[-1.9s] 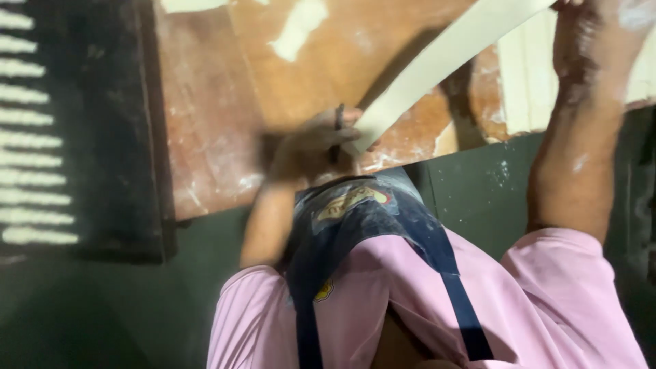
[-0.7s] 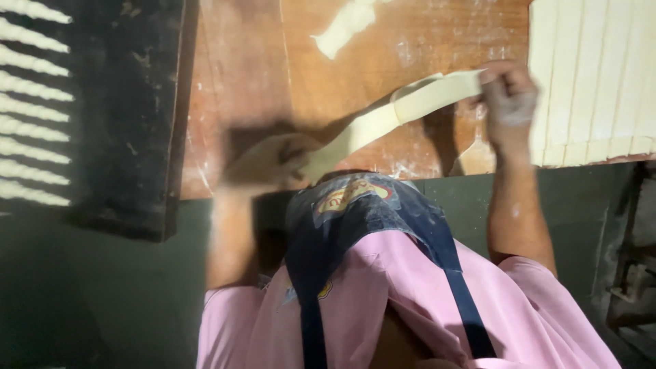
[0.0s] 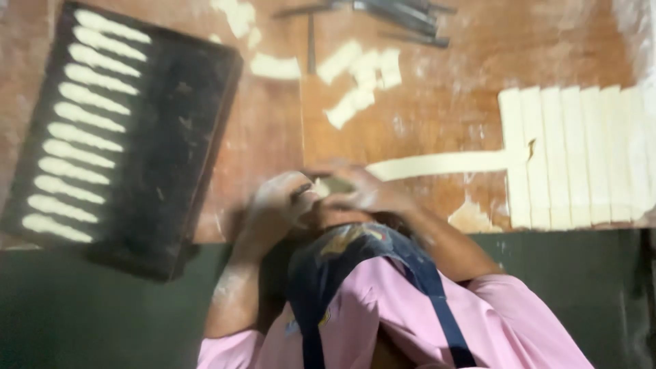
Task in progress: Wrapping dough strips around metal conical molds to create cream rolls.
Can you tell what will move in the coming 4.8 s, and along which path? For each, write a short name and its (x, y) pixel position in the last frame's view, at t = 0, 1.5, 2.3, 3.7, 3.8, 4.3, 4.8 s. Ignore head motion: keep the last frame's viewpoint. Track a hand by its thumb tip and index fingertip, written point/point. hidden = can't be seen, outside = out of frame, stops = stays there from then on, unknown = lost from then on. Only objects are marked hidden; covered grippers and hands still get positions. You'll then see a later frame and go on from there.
metal cone mold: (305, 192) (338, 197) (347, 177) (363, 165) (367, 154) (372, 137) (374, 145)
long dough strip: (430, 164) (425, 165) (444, 164) (445, 166) (446, 169) (446, 170) (439, 172)
left hand: (309, 196)/(305, 185) (329, 173)/(345, 195) (331, 183)/(346, 200) (336, 177)/(353, 196) (345, 178)/(351, 187) (344, 186)/(341, 182) (328, 186)/(350, 204)
right hand: (328, 200)/(317, 171) (340, 188)/(335, 179) (341, 181)/(335, 162) (352, 193)/(347, 163) (348, 183)/(351, 160) (352, 182)/(352, 149) (355, 191)/(349, 158)

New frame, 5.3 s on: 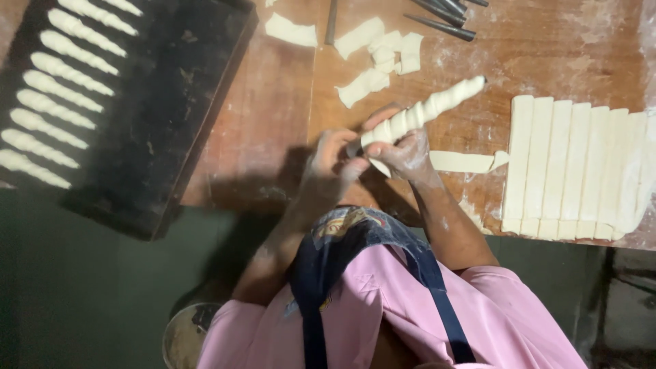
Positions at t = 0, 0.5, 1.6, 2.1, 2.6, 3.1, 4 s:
metal cone mold: (415, 117) (419, 106) (421, 111) (421, 129) (348, 130) (315, 122) (288, 112)
long dough strip: (456, 162) (454, 159) (447, 163) (441, 165) (431, 170) (386, 174) (428, 146)
left hand: (353, 153)/(359, 147) (361, 149)/(364, 161) (370, 138)/(368, 144) (349, 138)/(349, 167) (347, 163)/(356, 160) (333, 166)/(331, 146) (319, 138)/(321, 117)
right hand: (367, 154)/(370, 127) (376, 159)/(374, 125) (397, 131)/(383, 113) (372, 167)/(370, 129) (350, 176)/(351, 165) (355, 146)/(358, 145) (351, 148)/(363, 117)

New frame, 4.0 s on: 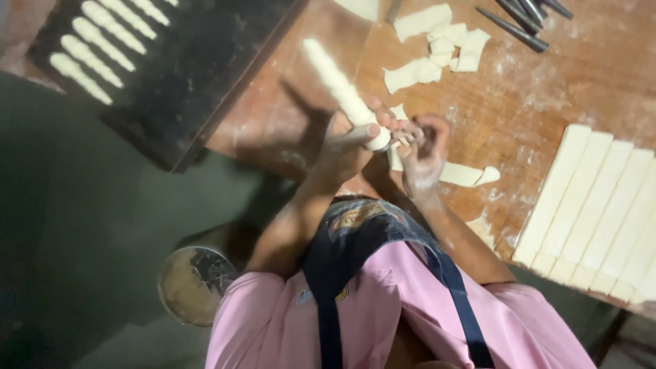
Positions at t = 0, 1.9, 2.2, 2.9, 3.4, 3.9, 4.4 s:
metal cone mold: (346, 95) outside stops
long dough strip: (456, 174) (456, 174) (456, 174) (456, 174) (476, 164) (490, 158) (503, 158)
metal cone mold: hidden hidden hidden (429, 65) (386, 117) (390, 123) (400, 134)
left hand: (373, 129)/(377, 109) (255, 18)/outside (280, 15)/outside (406, 102)/(406, 84) (382, 122)/(385, 110) (385, 125)/(396, 114) (408, 121)/(402, 136)
right hand: (402, 147)/(419, 118) (367, 25)/(367, 19) (432, 7)/(437, 15) (425, 72)/(421, 68) (422, 125)/(431, 123) (410, 121)/(409, 119) (414, 132)/(417, 117)

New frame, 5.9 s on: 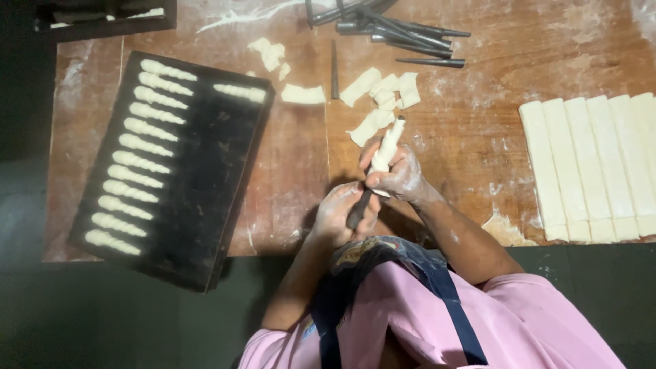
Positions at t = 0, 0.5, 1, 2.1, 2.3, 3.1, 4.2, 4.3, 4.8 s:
long dough strip: (386, 152) (398, 142) (402, 141) (400, 145) (403, 144) (393, 144) (364, 157) (358, 158) (346, 160)
metal cone mold: (376, 172) (395, 148) (402, 143) (406, 139) (415, 136) (412, 139) (369, 149) (361, 152) (347, 152)
left hand: (360, 186)/(372, 203) (364, 184)/(356, 177) (358, 180)/(367, 180) (370, 181)/(360, 175) (357, 177)/(369, 193) (365, 172)/(367, 179) (358, 181)/(361, 166) (367, 191)/(372, 176) (360, 188)/(363, 164)
right hand: (367, 179)/(366, 163) (371, 175)/(375, 154) (368, 167)/(374, 155) (376, 176)/(375, 159) (378, 174)/(379, 154) (378, 166)/(372, 146) (362, 203)/(364, 185) (361, 203)/(368, 187) (369, 190)/(373, 180)

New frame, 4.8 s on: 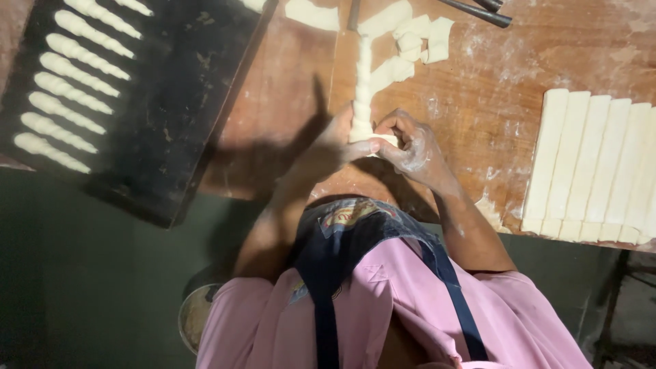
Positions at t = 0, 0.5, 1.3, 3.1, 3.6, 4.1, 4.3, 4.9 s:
long dough strip: (363, 103) (339, 90) (357, 94) (225, 25) (202, 38) (207, 3) stops
metal cone mold: (363, 92) (337, 86) (356, 92) (223, 24) (200, 37) (206, 2) stops
metal cone mold: hidden hidden hidden hidden hidden outside (314, 93) (308, 107)
short dough strip: (391, 73) (391, 73) (391, 73) (391, 73) (391, 73) (391, 73) (391, 73) (363, 91)
left hand: (370, 139)/(378, 111) (358, 130)/(365, 107) (378, 153)/(389, 110) (175, 52)/(163, 46) (172, 54)/(166, 30) (323, 83)/(320, 65) (341, 97)/(342, 84) (319, 127)/(317, 124)
right hand: (377, 143)/(383, 133) (400, 117)/(400, 96) (391, 123)/(388, 76) (273, 54)/(273, 41) outside outside (361, 110)/(361, 102) (369, 92)/(363, 90)

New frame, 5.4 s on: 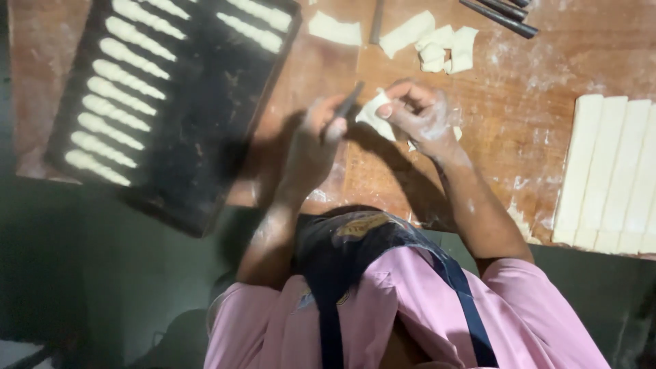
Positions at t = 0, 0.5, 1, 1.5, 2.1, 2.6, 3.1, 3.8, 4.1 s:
metal cone mold: (343, 110) (343, 134) (356, 150) (379, 126) (386, 135) (399, 115) (404, 114) (368, 105) (349, 120)
short dough strip: (376, 114) (371, 129) (380, 135) (404, 105) (409, 105) (418, 96) (420, 100) (375, 102) (351, 118)
left hand: (338, 119)/(342, 102) (355, 124)/(353, 122) (370, 124)/(371, 140) (377, 141)/(377, 140) (369, 145)/(376, 161) (372, 145)/(376, 155) (360, 137)/(369, 163) (335, 136)/(357, 147) (318, 145)/(336, 149)
right hand: (383, 109)/(384, 104) (368, 117)/(372, 115) (381, 125)/(381, 117) (388, 104)/(392, 86) (389, 120)/(384, 95) (388, 115)/(391, 96) (383, 134)/(383, 97) (359, 143)/(348, 105) (337, 147)/(327, 129)

